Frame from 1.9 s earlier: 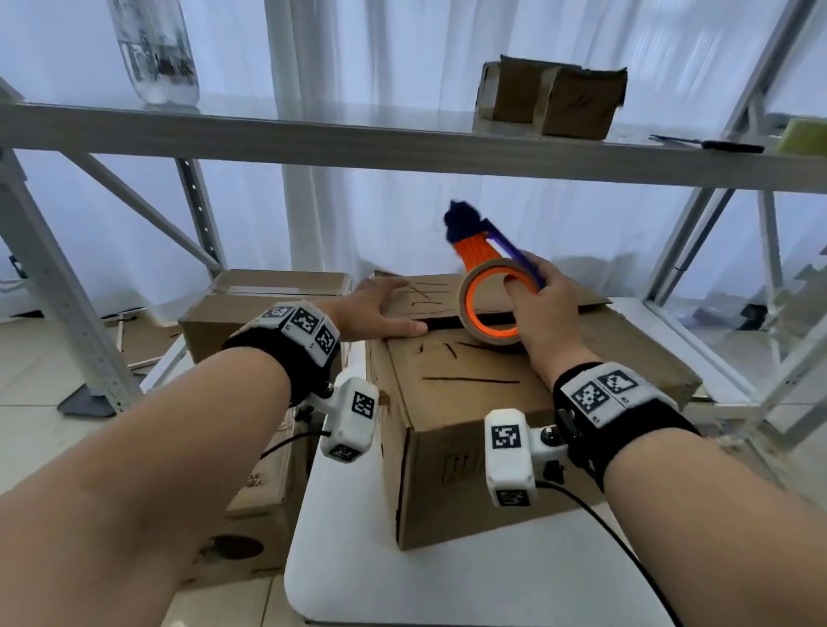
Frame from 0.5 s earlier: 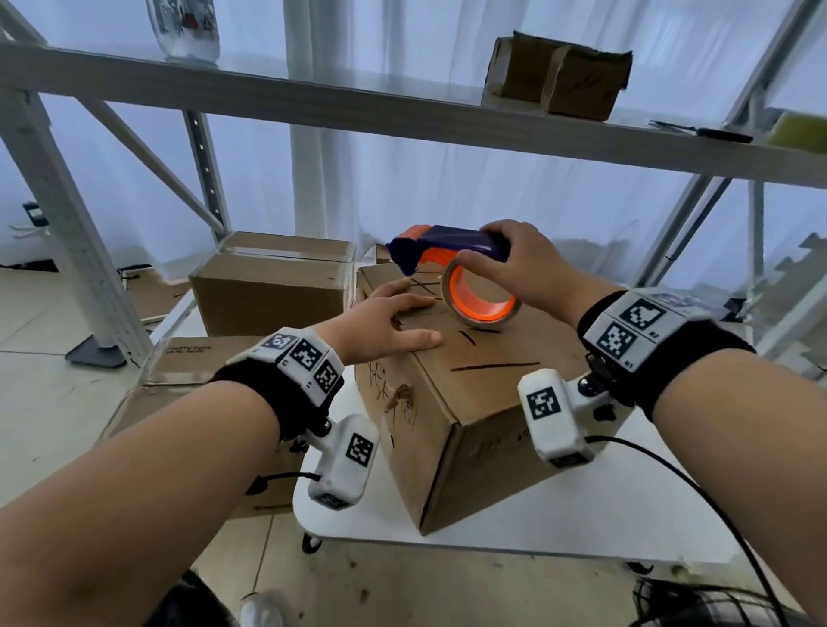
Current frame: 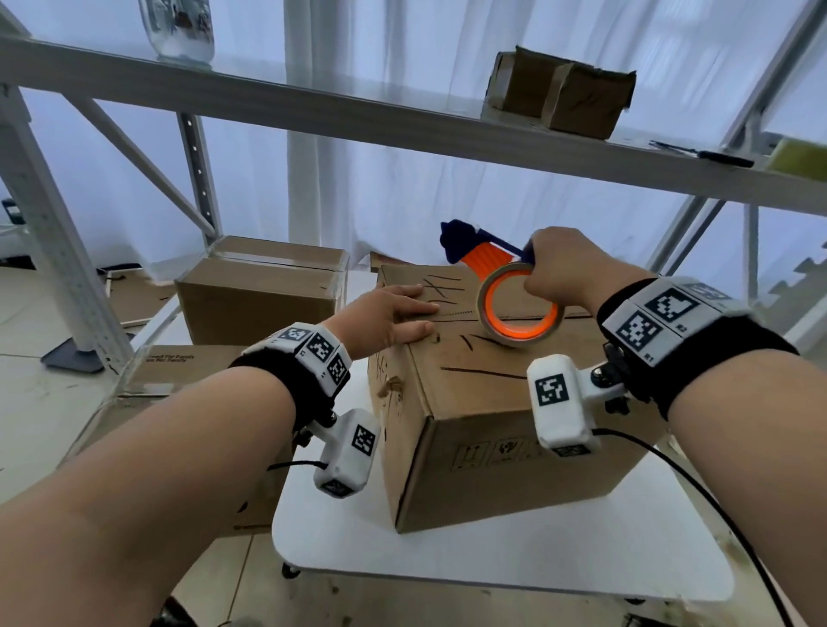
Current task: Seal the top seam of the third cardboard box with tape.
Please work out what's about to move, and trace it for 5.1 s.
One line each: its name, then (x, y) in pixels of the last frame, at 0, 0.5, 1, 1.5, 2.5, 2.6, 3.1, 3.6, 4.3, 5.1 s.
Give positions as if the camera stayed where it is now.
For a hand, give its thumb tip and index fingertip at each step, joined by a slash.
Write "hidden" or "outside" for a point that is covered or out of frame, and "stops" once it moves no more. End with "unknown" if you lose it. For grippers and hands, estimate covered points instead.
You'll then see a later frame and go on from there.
orange and blue tape dispenser: (507, 279) (470, 243) (486, 274) (471, 277) (471, 276) (467, 276) (478, 280) (479, 277) (476, 295) (469, 288)
large cardboard box with black marker lines: (498, 388) (512, 388) stops
left hand: (433, 327)/(440, 308) (445, 332)/(447, 310) (437, 317)/(443, 310) (446, 328)/(447, 308) (414, 274)/(427, 281) (409, 274)/(427, 276) (411, 284)/(423, 288) (399, 274)/(409, 286) (398, 286)/(388, 309) (351, 290)/(354, 310)
right hand: (528, 275)/(527, 267) (479, 248)/(476, 200) (502, 273)/(487, 241) (455, 277)/(478, 256) (458, 267)/(476, 247) (453, 269)/(465, 240) (458, 282)/(468, 245) (469, 286)/(458, 231) (466, 300)/(469, 272) (418, 299)/(449, 266)

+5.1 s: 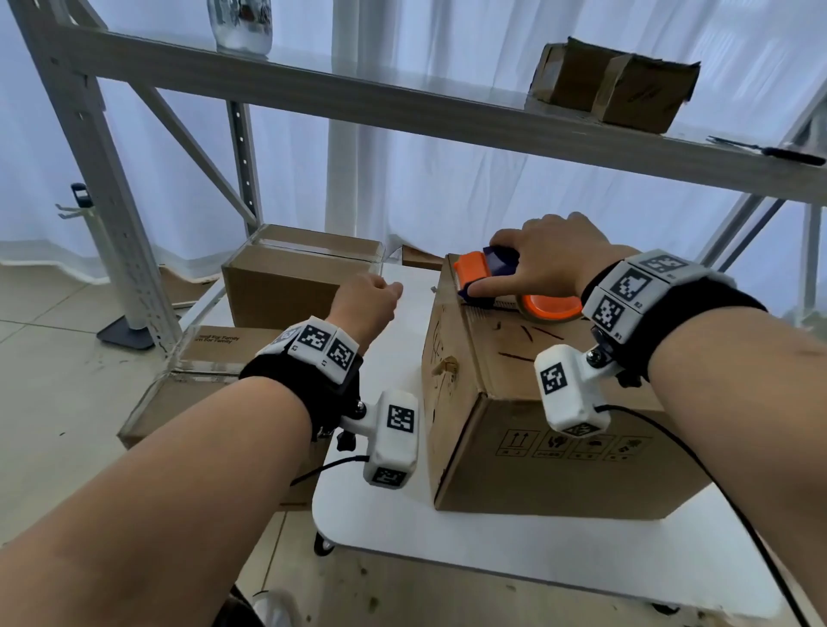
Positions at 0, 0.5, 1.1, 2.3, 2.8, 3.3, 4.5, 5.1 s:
orange and blue tape dispenser: (517, 281) (535, 287) (526, 294) (526, 295) (526, 294) (533, 290) (546, 298) (546, 296)
large cardboard box with black marker lines: (556, 384) (556, 384) (556, 384) (556, 384) (556, 384) (564, 391) (568, 393) (571, 396)
left hand: (397, 279)/(398, 298) (411, 292)/(413, 311) (442, 312)/(408, 346) (466, 285)/(471, 317) (481, 310)/(476, 290) (500, 320)/(479, 283) (512, 330)/(484, 303) (520, 346)/(485, 284)
right hand: (468, 288)/(495, 258) (493, 299)/(507, 265) (480, 309)/(497, 269) (477, 308)/(502, 271) (478, 307)/(498, 266) (505, 309)/(477, 256) (529, 305)/(500, 256) (524, 299)/(505, 252)

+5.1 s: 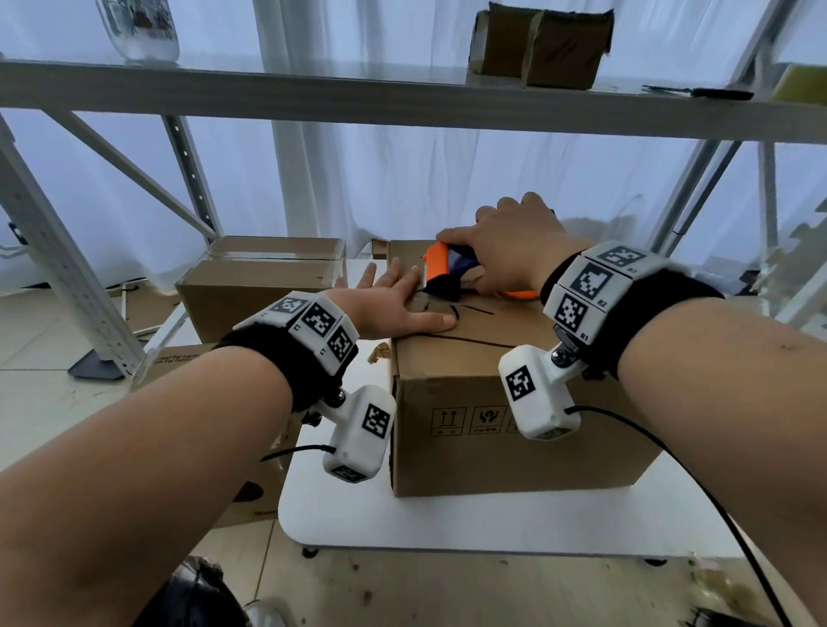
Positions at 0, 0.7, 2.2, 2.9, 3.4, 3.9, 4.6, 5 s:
orange and blue tape dispenser: (481, 270) (483, 274) (538, 285) (526, 283) (469, 281) (476, 274) (473, 280) (472, 282)
large cardboard box with black marker lines: (517, 367) (515, 377) (518, 377) (503, 376) (451, 380) (453, 369) stops
left hand: (455, 325)/(423, 267) (429, 308)/(406, 277) (460, 308)/(424, 272) (465, 307)/(438, 277) (407, 311)/(381, 282) (427, 304)/(403, 264) (404, 319)/(375, 278) (441, 320)/(403, 282)
right hand: (458, 276)/(435, 231) (465, 294)/(431, 227) (521, 302)/(495, 240) (510, 303)/(475, 241) (455, 299)/(420, 240) (459, 292)/(433, 234) (457, 305)/(427, 243) (456, 302)/(428, 241)

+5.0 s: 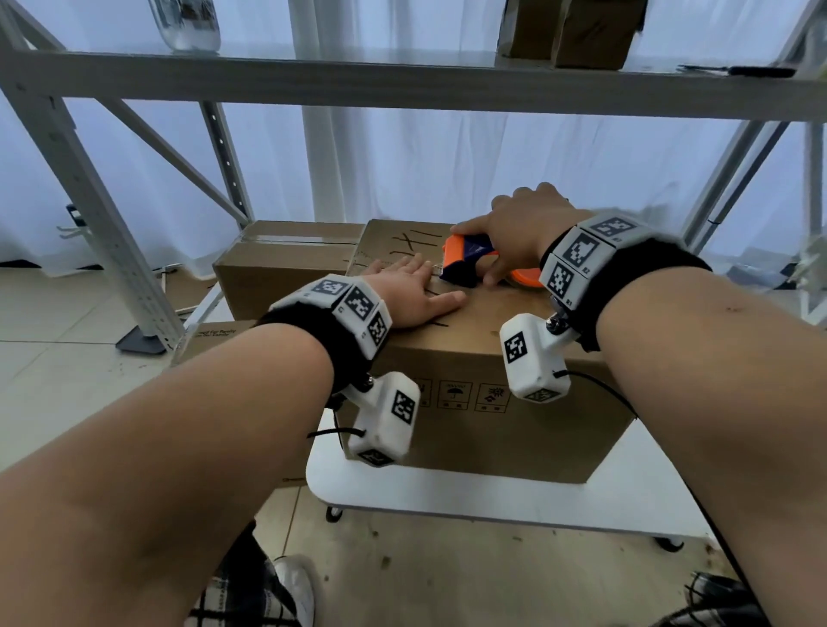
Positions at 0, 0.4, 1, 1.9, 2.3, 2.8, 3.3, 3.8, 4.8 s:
orange and blue tape dispenser: (494, 261) (494, 260) (495, 241) (545, 254) (541, 254) (542, 255) (533, 255) (548, 255) (545, 246)
left hand: (462, 296)/(426, 262) (464, 299)/(401, 258) (421, 271)/(420, 254) (436, 265)/(423, 239) (445, 263)/(440, 245) (456, 266)/(449, 246) (463, 266)/(457, 251) stops
right hand: (477, 280)/(451, 221) (476, 281)/(454, 222) (462, 242)/(465, 213) (509, 238)/(506, 221) (506, 239)/(506, 222) (520, 219)/(509, 213) (496, 254)/(504, 228) (513, 263)/(506, 224) (527, 260)/(499, 220)

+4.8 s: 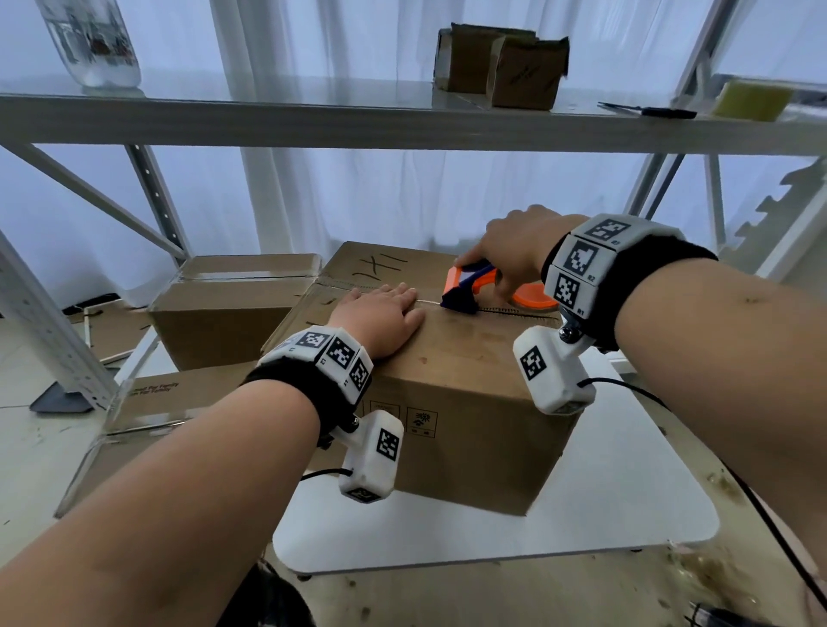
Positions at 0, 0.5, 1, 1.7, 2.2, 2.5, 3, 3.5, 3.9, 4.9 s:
orange and blue tape dispenser: (500, 284) (499, 295) (522, 291) (578, 291) (571, 307) (571, 309) (566, 309) (572, 311) (569, 302) (579, 325)
large cardboard box with black marker lines: (425, 375) (425, 375) (425, 375) (425, 375) (425, 375) (425, 375) (425, 375) (425, 375) (408, 375) (414, 377)
left hand: (421, 306)/(415, 286) (395, 303)/(374, 276) (449, 314)/(442, 290) (448, 314)/(442, 290) (453, 315)/(440, 289) (488, 321)/(478, 297) (390, 296)/(363, 272) (489, 323)/(463, 291) (471, 326)/(452, 293) (498, 333)/(468, 301)
right hand: (485, 300)/(454, 259) (489, 310)/(460, 263) (506, 297)/(472, 263) (550, 299)/(523, 251) (552, 312)/(524, 265) (555, 315)/(527, 265) (560, 312)/(528, 260) (558, 315)/(534, 260) (540, 303)/(516, 256) (558, 331)/(544, 271)

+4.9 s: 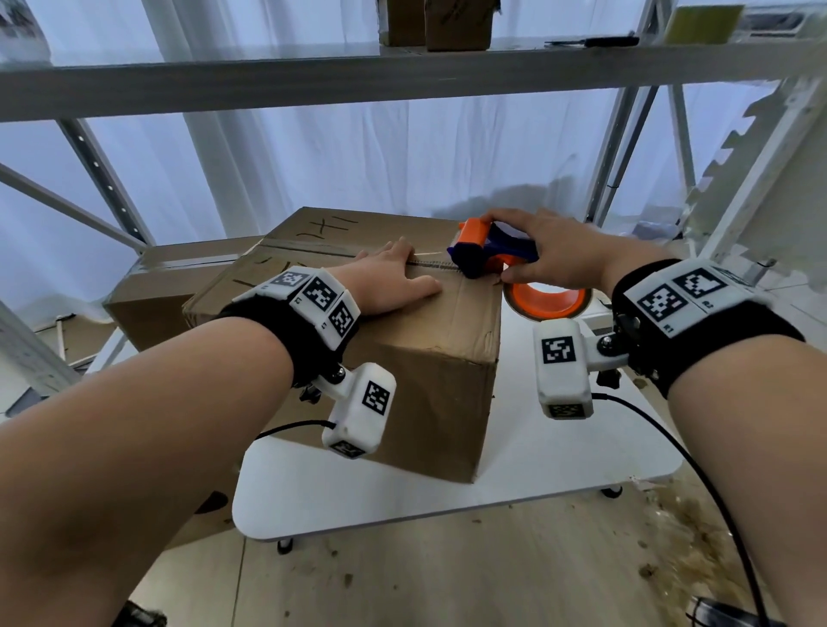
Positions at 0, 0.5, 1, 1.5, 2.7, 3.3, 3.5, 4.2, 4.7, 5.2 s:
orange and blue tape dispenser: (521, 266) (483, 262) (482, 245) (527, 272) (509, 299) (461, 295) (467, 300) (507, 362) (484, 369) (491, 358)
large cardboard box with black marker lines: (359, 337) (327, 334) (327, 334) (329, 332) (332, 332) (351, 285) stops
left hand: (436, 282)/(410, 255) (406, 274)/(382, 245) (430, 279)/(405, 243) (427, 278)/(404, 246) (470, 315)/(451, 253) (412, 285)/(417, 235) (411, 288)/(418, 238) (410, 287)/(441, 262) (410, 291)/(438, 274) (410, 289)/(440, 273)
right hand: (499, 275)/(481, 214) (456, 271)/(441, 215) (445, 252)/(433, 203) (503, 279)/(478, 229) (489, 314)/(489, 242) (446, 285)/(449, 226) (451, 290)/(457, 232) (481, 356)/(472, 298) (464, 382)/(460, 304) (473, 338)/(458, 310)

